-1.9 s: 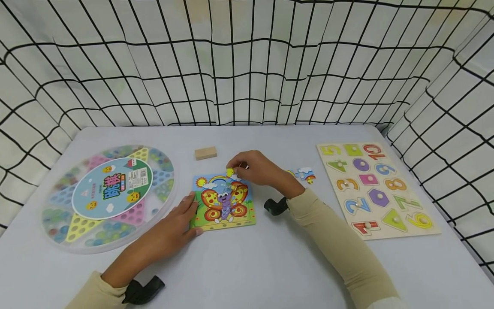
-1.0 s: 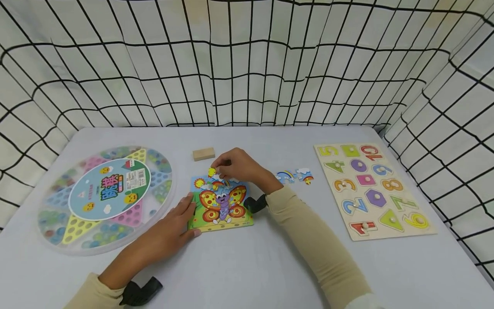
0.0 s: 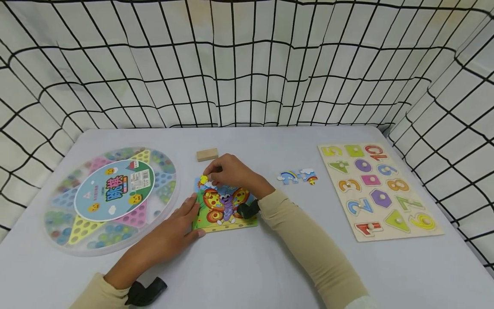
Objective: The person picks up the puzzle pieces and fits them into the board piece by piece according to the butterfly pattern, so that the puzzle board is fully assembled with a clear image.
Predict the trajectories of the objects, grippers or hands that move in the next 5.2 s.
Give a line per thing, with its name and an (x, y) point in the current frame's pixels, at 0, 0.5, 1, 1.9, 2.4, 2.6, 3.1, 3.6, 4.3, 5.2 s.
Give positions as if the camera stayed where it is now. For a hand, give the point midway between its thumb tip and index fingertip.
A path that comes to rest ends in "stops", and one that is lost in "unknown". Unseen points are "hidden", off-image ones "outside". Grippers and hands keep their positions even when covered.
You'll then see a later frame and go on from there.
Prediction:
right hand: (199, 177) (198, 177) (196, 182) (196, 186) (197, 183) (201, 178) (224, 170) (243, 169) (275, 170) (280, 175)

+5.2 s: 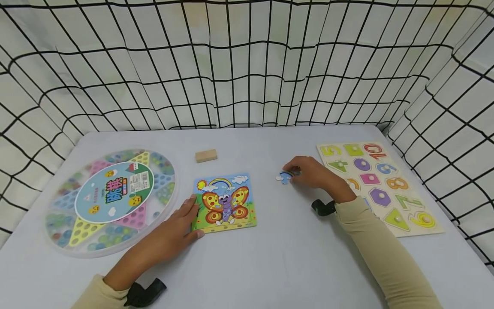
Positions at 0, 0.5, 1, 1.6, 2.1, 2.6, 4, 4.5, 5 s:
rainbow puzzle piece: (286, 177) (286, 177) (285, 176) (281, 172) (267, 173) (258, 169) (230, 173) (223, 177) (220, 182)
right hand: (278, 175) (276, 175) (277, 174) (271, 167) (258, 167) (249, 165) (221, 168) (215, 171) (212, 178)

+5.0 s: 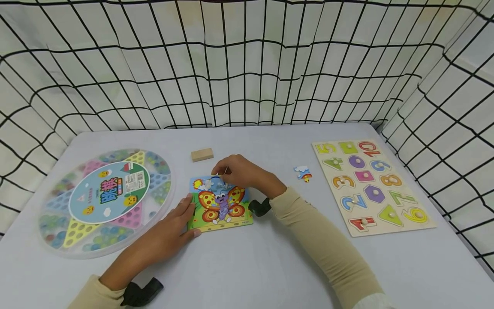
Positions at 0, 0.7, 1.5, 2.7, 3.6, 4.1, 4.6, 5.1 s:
right hand: (208, 177) (207, 180) (206, 183) (224, 170) (251, 170) (272, 167) (285, 170) (289, 171)

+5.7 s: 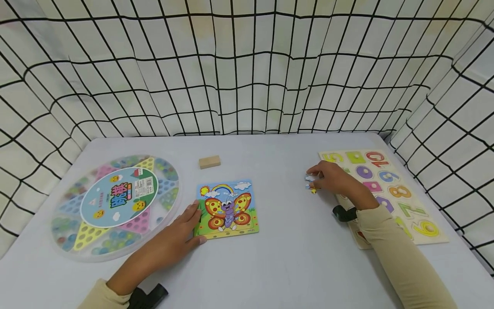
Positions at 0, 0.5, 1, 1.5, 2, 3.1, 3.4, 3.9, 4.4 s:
cloud and wingtip puzzle piece: (311, 183) (313, 183) (305, 180) (285, 178) (259, 186) (242, 186) stops
right hand: (298, 178) (301, 177) (294, 173) (274, 171) (249, 178) (231, 181) (231, 182) (226, 187) (227, 188)

